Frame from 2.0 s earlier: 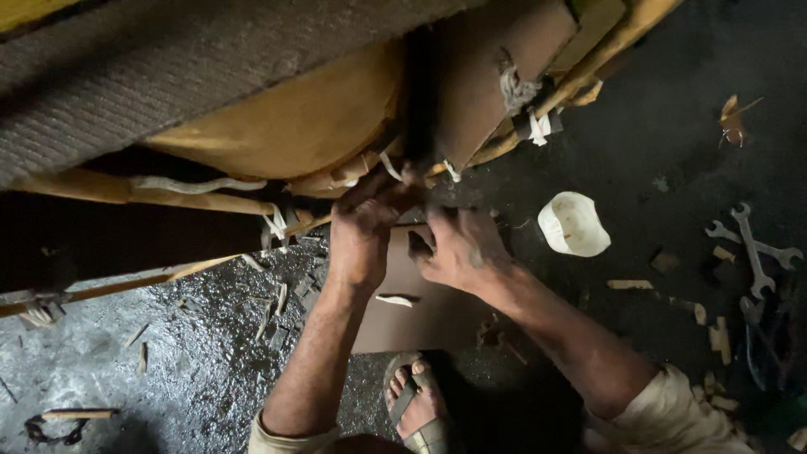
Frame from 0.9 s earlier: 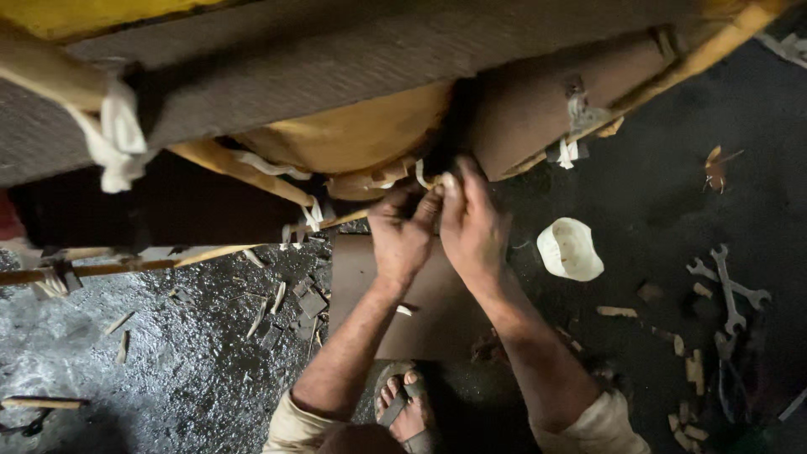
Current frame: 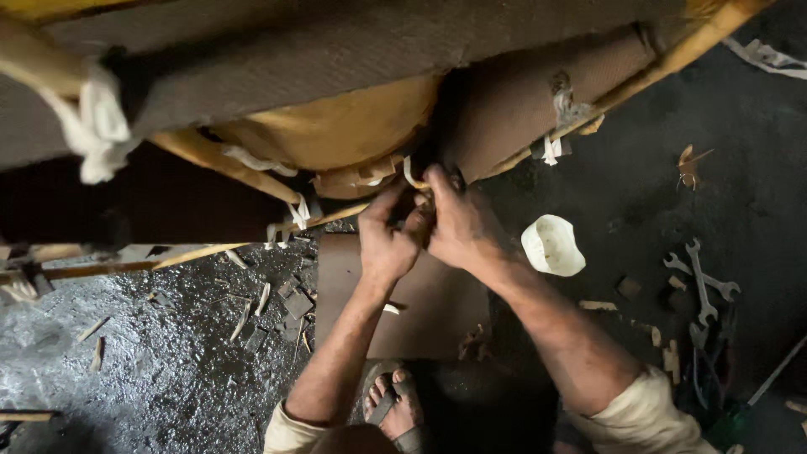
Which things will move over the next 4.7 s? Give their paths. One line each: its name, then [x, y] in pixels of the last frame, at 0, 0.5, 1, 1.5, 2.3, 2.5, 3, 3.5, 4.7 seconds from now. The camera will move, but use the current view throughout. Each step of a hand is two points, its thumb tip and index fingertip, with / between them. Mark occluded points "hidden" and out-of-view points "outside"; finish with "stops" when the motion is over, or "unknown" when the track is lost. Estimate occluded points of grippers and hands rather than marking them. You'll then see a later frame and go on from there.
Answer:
long tan paper strip: hidden hidden hidden hidden hidden hidden outside outside [477, 420]
left hand: [425, 200]/[421, 173] [436, 159]/[429, 149] [443, 141]/[457, 172] [402, 198]/[396, 216] unknown
right hand: [424, 208]/[426, 170] [511, 300]/[462, 287] unknown

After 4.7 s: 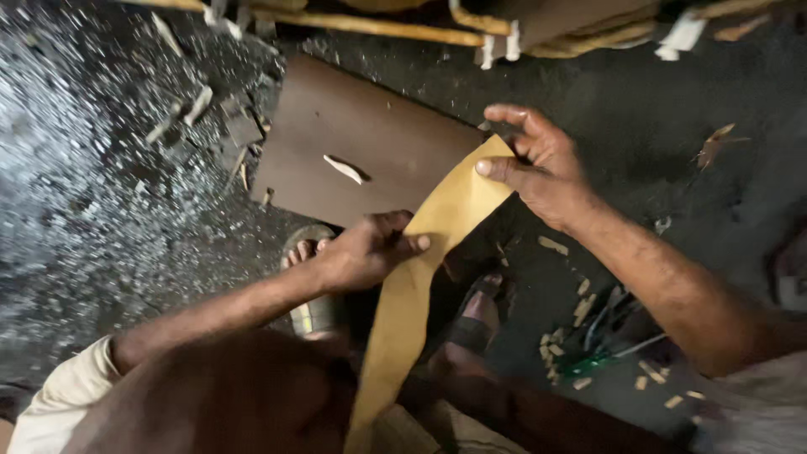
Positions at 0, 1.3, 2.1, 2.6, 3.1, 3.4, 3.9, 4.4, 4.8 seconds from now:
long tan paper strip: [403, 303] [335, 323] stops
short tan paper strip: hidden [386, 170] [359, 183] [239, 283] [343, 235] [388, 195] [432, 182] [425, 208] [387, 175]
left hand: [424, 243]/[423, 244] [351, 155]/[361, 160] [310, 192]/[306, 193] [186, 271]/[196, 262] [178, 302]/[226, 279] [369, 192]/[374, 161] [345, 171]/[358, 150] [425, 205]/[423, 202] [405, 152]/[405, 155]
right hand: [484, 163]/[485, 111] [437, 154]/[452, 105] [407, 182]/[438, 112] [318, 258]/[331, 167] [410, 188]/[435, 127] [410, 180]/[455, 103] [470, 178]/[519, 103] [540, 230]/[566, 186] [518, 191]/[534, 179]

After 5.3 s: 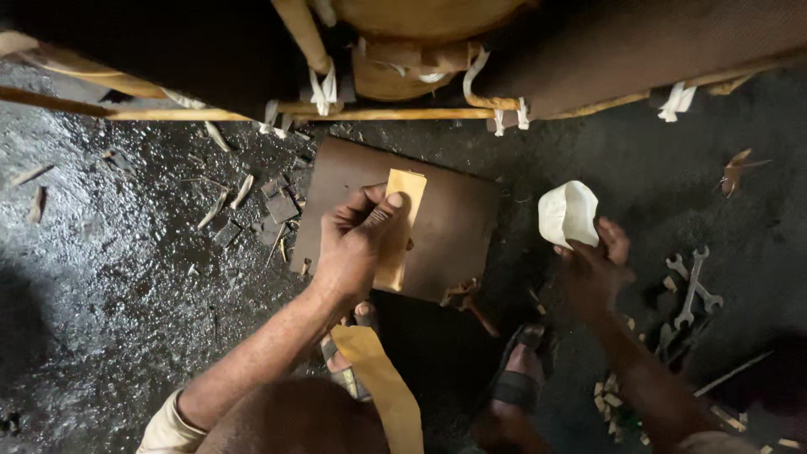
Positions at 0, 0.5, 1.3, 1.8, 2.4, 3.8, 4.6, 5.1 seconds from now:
short tan paper strip: [400, 230] [435, 262] [413, 291] [394, 272] [381, 240] [423, 159] [416, 92] [412, 86]
left hand: [401, 195]/[409, 196] [434, 243]/[444, 234] [417, 258]/[435, 237] [401, 252]/[415, 231] [382, 220]/[384, 189] [422, 118]/[429, 96] [422, 112]/[432, 90] [396, 96]/[415, 88]
right hand: [553, 237]/[562, 223] [471, 281]/[467, 243] [453, 242]/[436, 240] [435, 209]/[405, 194] [433, 84]/[465, 74] [489, 117]/[557, 48] [444, 89]/[444, 72] [434, 101]/[415, 82]

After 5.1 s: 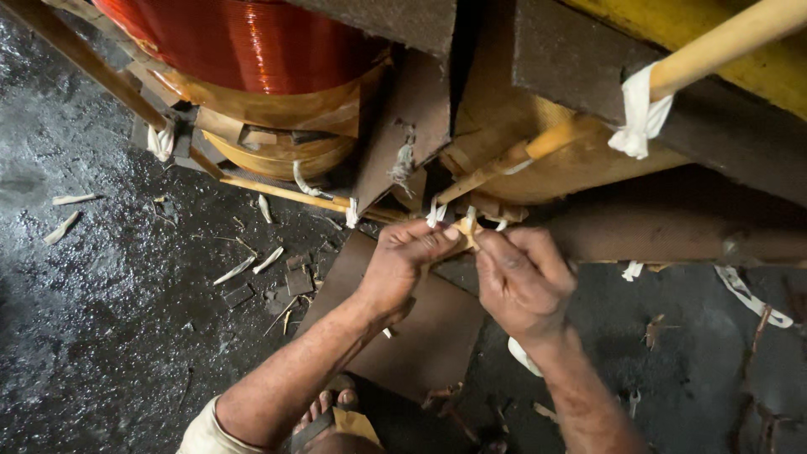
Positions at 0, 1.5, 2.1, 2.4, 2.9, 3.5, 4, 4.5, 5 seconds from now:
short tan paper strip: [468, 231] [474, 229] [472, 270] [508, 227] [523, 221] [484, 221] [469, 230] [466, 260] [493, 227]
left hand: [451, 233]/[464, 231] [474, 230]/[475, 235] [438, 244]/[454, 248] [465, 233]/[469, 229] [463, 234]/[464, 233] [463, 233]/[462, 233] [461, 242]/[456, 241] [476, 291]/[446, 312] [471, 239]/[468, 232]
right hand: [482, 245]/[480, 233] [492, 243]/[482, 222] [467, 239]/[475, 221] [494, 229]/[480, 236] [469, 304]/[479, 292] [457, 308]/[480, 299] [503, 284]/[505, 267] [463, 260]/[475, 234] [494, 225]/[478, 236]

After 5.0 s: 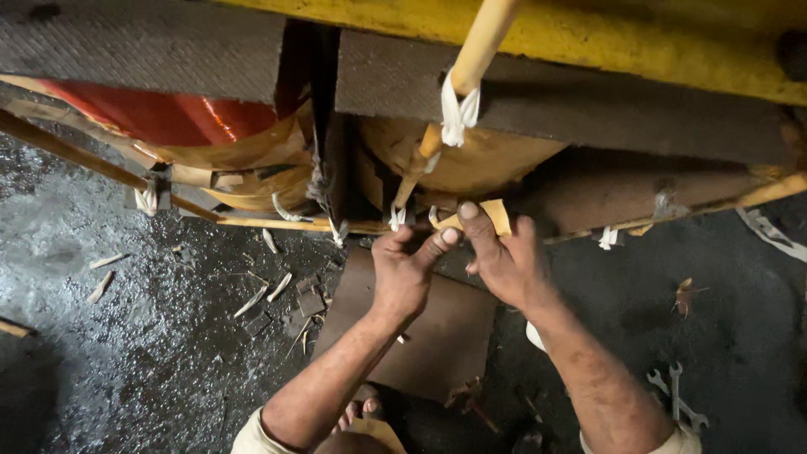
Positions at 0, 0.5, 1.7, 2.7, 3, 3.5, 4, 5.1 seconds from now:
short tan paper strip: [474, 219] [478, 209] [444, 224] [451, 230] [460, 214] [438, 226] [430, 223] [449, 238]
left hand: [454, 234]/[451, 228] [444, 228]/[444, 226] [445, 234]/[437, 250] [447, 248]/[447, 231] [445, 232]/[445, 229] [442, 238]/[439, 230] [436, 234]/[433, 233] [442, 241]/[441, 236]
right hand: [474, 217]/[464, 231] [462, 300]/[471, 291] [494, 271]/[500, 239] [480, 215]/[486, 200] [505, 272]/[494, 258] [466, 302]/[482, 284] [458, 303]/[466, 282] [532, 333]/[548, 321]

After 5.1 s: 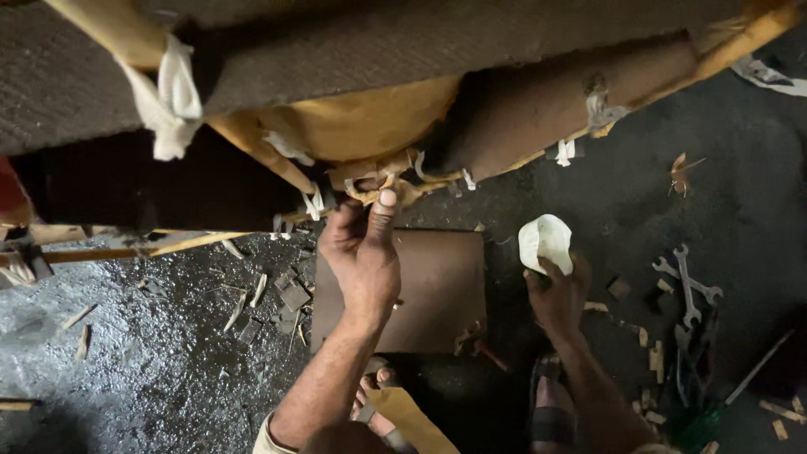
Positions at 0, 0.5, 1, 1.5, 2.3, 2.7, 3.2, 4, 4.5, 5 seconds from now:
short tan paper strip: [393, 193] [401, 192] [401, 193] [399, 189] [406, 191] [381, 180] [393, 166] [384, 180] stops
left hand: [386, 198]/[386, 193] [396, 190]/[394, 215] [365, 197]/[389, 200] [362, 189]/[381, 200] [371, 182]/[379, 194] [406, 192]/[401, 168] [403, 172]/[403, 169] [376, 197]/[374, 185] [401, 184]/[406, 181] [413, 186]/[406, 173]
right hand: [522, 257]/[536, 241] [512, 251]/[544, 238] [437, 225]/[428, 180] [416, 241]/[411, 188] [439, 184]/[394, 179] [423, 171]/[399, 161] [425, 231]/[433, 220] [427, 248]/[433, 218] [440, 185]/[407, 168] [419, 168]/[394, 157]

